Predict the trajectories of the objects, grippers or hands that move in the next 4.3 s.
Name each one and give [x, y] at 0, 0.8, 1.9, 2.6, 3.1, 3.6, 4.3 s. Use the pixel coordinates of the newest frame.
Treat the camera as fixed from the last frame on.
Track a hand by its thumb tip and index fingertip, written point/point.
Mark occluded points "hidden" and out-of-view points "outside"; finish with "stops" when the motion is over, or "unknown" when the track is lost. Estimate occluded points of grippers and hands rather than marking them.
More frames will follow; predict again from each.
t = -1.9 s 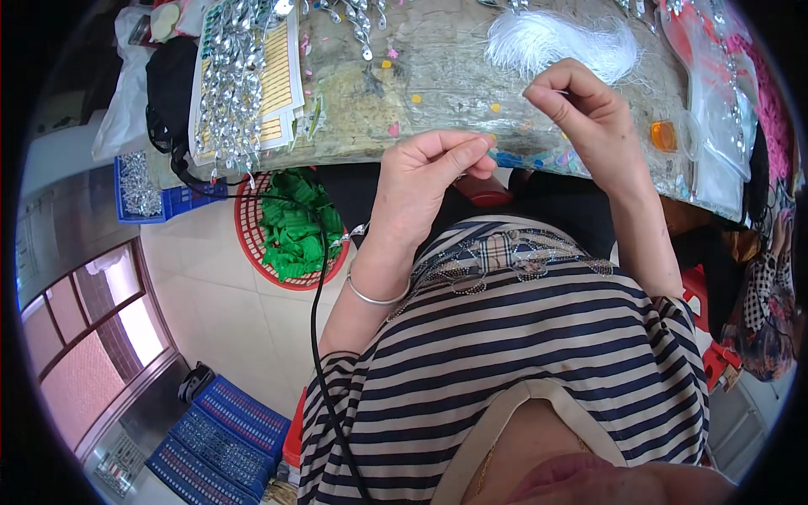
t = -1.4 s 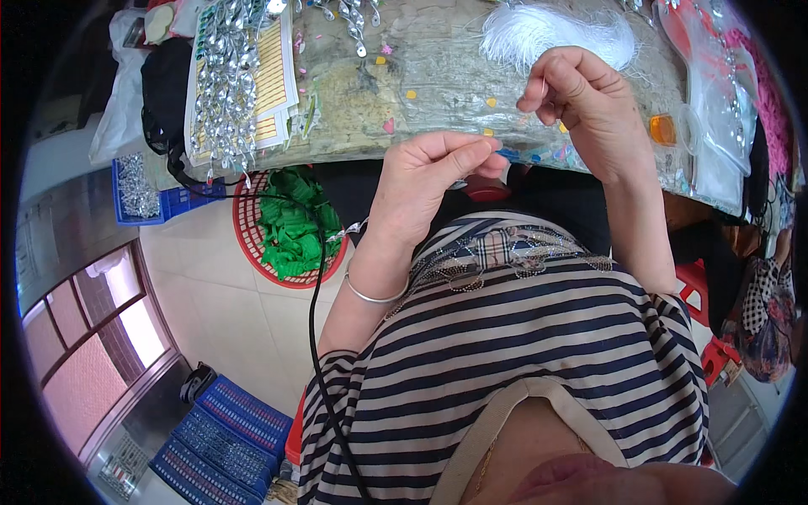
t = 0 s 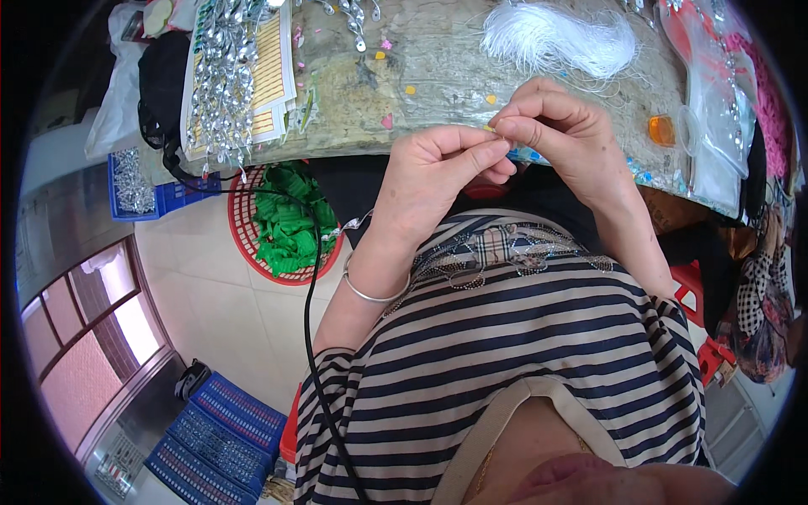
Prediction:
silver spiral ornament: [355, 223] [364, 215] [368, 214] [363, 216] [361, 215] [364, 213] [368, 209]
white string: [500, 134] [500, 121] [502, 123] [509, 133] [528, 109] [490, 125] [496, 132]
left hand: [498, 146]/[504, 144] [491, 132]/[498, 125] [487, 135]/[495, 130] [497, 149]/[500, 143] [484, 144]/[485, 131] [473, 130]/[482, 127] [491, 145]/[486, 147]
right hand: [507, 129]/[501, 125] [511, 117]/[503, 115] [518, 117]/[506, 115] [526, 128]/[528, 123] [558, 97]/[545, 117] [500, 148]/[499, 140] [500, 121]/[502, 125]

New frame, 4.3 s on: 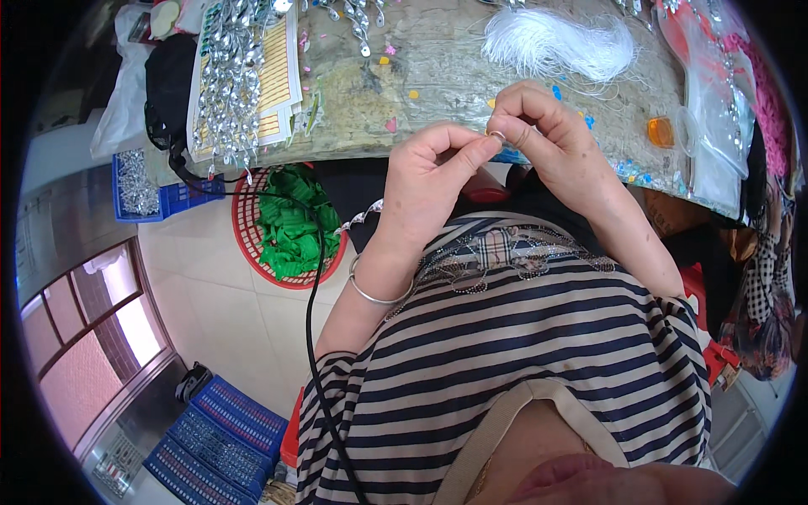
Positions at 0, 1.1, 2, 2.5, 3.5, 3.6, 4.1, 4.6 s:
silver spiral ornament: [371, 210] [380, 206] [371, 221] [367, 224] [429, 197] [422, 193] [232, 96] [231, 85]
left hand: [492, 147]/[487, 149] [484, 152]/[484, 140] [489, 156]/[492, 147] [484, 151]/[488, 152] [440, 207]/[452, 180] [421, 215]/[433, 188] [236, 99]/[228, 87] [237, 45]/[222, 35]
right hand: [500, 124]/[502, 128] [511, 148]/[505, 135] [499, 142]/[488, 133] [494, 168]/[481, 143] [544, 91]/[541, 96] [542, 66]/[540, 76] [367, 37]/[382, 36] [390, 47]/[415, 51]

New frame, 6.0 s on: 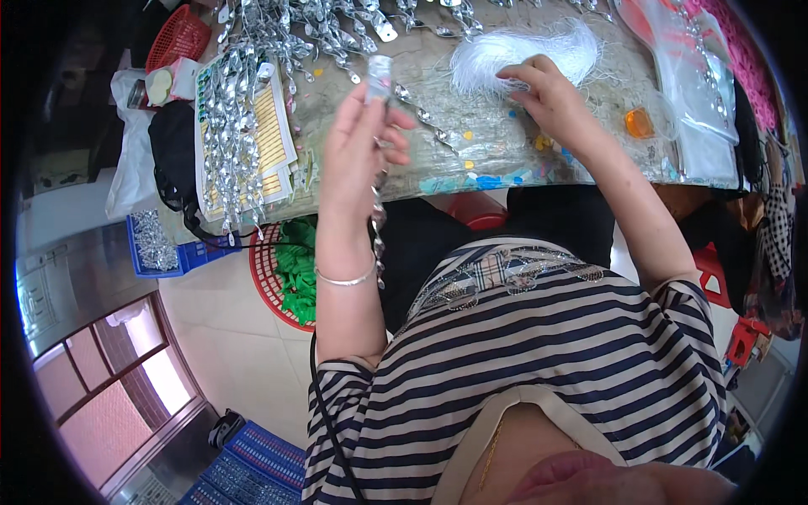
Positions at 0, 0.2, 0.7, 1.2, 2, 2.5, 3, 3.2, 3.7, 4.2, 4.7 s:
silver spiral ornament: [379, 170] [408, 199] [421, 193] [441, 122] [425, 200] [437, 124] [438, 124] [439, 126] [439, 129] [439, 129] [447, 152]
white string: hidden hidden [506, 94] [484, 107] [462, 123] [450, 120] [451, 123] [452, 122] [452, 126] [451, 129] [458, 132]
left hand: [369, 101]/[374, 82] [419, 142]/[426, 126] [451, 131]/[450, 114] [478, 112]/[473, 113] [435, 126]/[454, 123] [432, 142]/[433, 116] [438, 146]/[436, 119] [438, 149]/[438, 125] [437, 153]/[436, 124] [440, 156]/[440, 133] [456, 168]/[452, 130]
right hand: [512, 95]/[508, 88] [512, 89]/[510, 81] [518, 96]/[519, 93] [503, 109]/[501, 99] [493, 128]/[483, 132] [481, 132]/[472, 143] [477, 137]/[472, 150] [478, 135]/[471, 150] [479, 139]/[471, 152] [475, 143]/[472, 157] [473, 136]/[472, 147]

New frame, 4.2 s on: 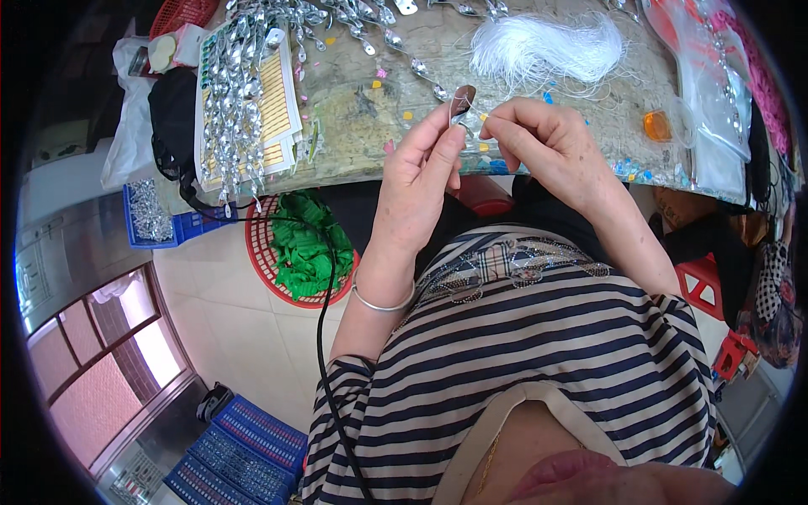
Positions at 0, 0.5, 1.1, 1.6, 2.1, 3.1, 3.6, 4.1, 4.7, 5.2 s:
silver spiral ornament: [460, 107] [466, 131] [475, 142] [451, 169] [430, 192] [360, 248] stops
white string: [472, 109] [479, 112] [477, 127] [479, 143] [480, 158] [488, 136] [492, 137] [492, 135] [486, 144] [491, 145]
left hand: [459, 134]/[459, 112] [474, 149]/[472, 110] [473, 169]/[479, 131] [470, 167]/[479, 153] [427, 186]/[430, 176] [467, 158]/[476, 154] [476, 153]/[485, 148] [481, 152]/[489, 146] [483, 155]/[493, 151] [485, 157]/[493, 151]
right hand: [497, 125]/[492, 139] [495, 118]/[492, 130] [492, 124]/[491, 121] [470, 143]/[465, 144] [545, 140]/[546, 133] unknown

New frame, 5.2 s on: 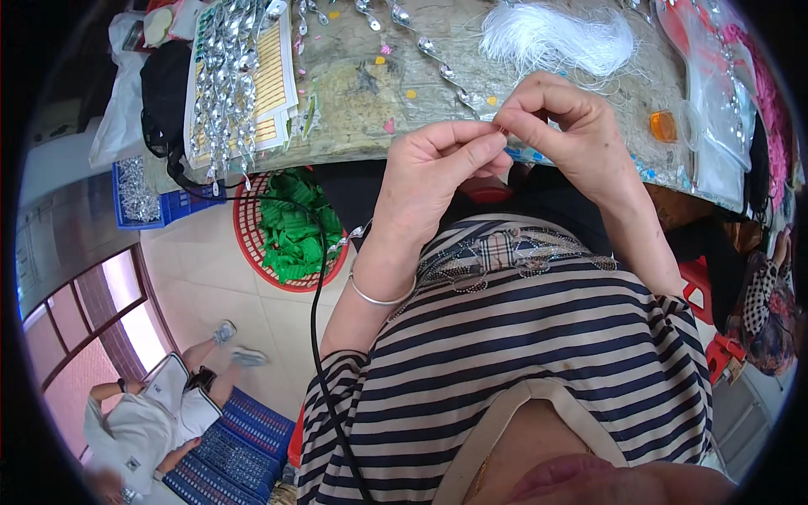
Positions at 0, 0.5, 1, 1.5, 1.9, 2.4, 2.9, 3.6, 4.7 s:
white string: [501, 129] [510, 125] [517, 130] [509, 130] [503, 132] [507, 127] [512, 132] [503, 133] [473, 139]
left hand: [494, 141]/[502, 136] [487, 134]/[494, 126] [499, 141]/[502, 135] [496, 140]/[503, 137] [496, 143]/[501, 141] [495, 141]/[502, 135] [497, 145]/[503, 138] [466, 146]/[466, 136] [461, 144]/[470, 138]
right hand: [507, 124]/[502, 121] [533, 114]/[510, 112] [533, 127]/[512, 123] [524, 128]/[511, 126] [519, 131]/[511, 130] [523, 119]/[517, 124] [526, 127]/[512, 120] [553, 112]/[540, 132] [503, 179]/[496, 161]

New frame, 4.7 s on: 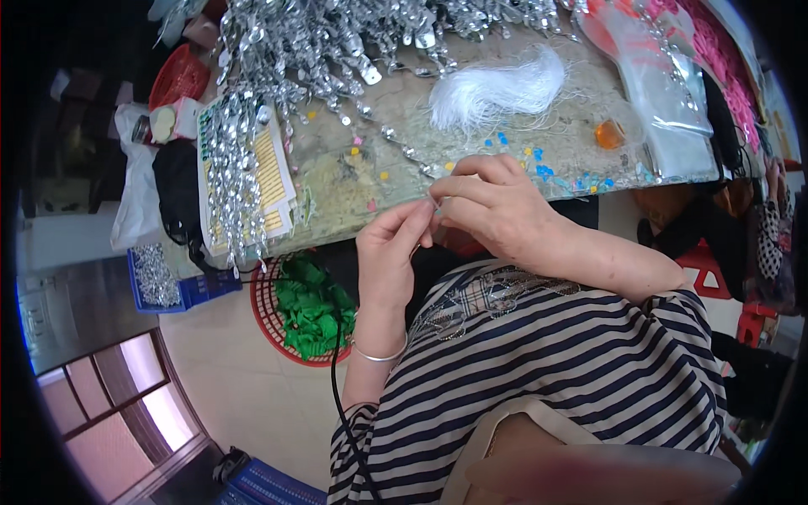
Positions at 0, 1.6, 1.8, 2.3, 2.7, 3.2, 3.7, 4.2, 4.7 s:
silver spiral ornament: hidden hidden hidden [369, 288] hidden hidden hidden [352, 309] [428, 227]
white string: [433, 203] [443, 177] [446, 176] [444, 172] [447, 173] [445, 179] [452, 177] [456, 176] [474, 124]
left hand: [425, 210]/[432, 203] [440, 188]/[438, 184] [442, 190]/[440, 184] [443, 186]/[438, 176] [438, 185]/[443, 181] [442, 189]/[441, 181] [447, 190]/[446, 183] [448, 196]/[452, 192] [415, 257]/[419, 235]
right hand: [463, 229]/[451, 217] [462, 177]/[455, 170] [462, 174]/[455, 168] [459, 172]/[455, 164] [461, 177]/[459, 170] [458, 178]/[455, 179] [460, 170]/[453, 172] [457, 137]/[454, 152] [465, 46]/[455, 58]

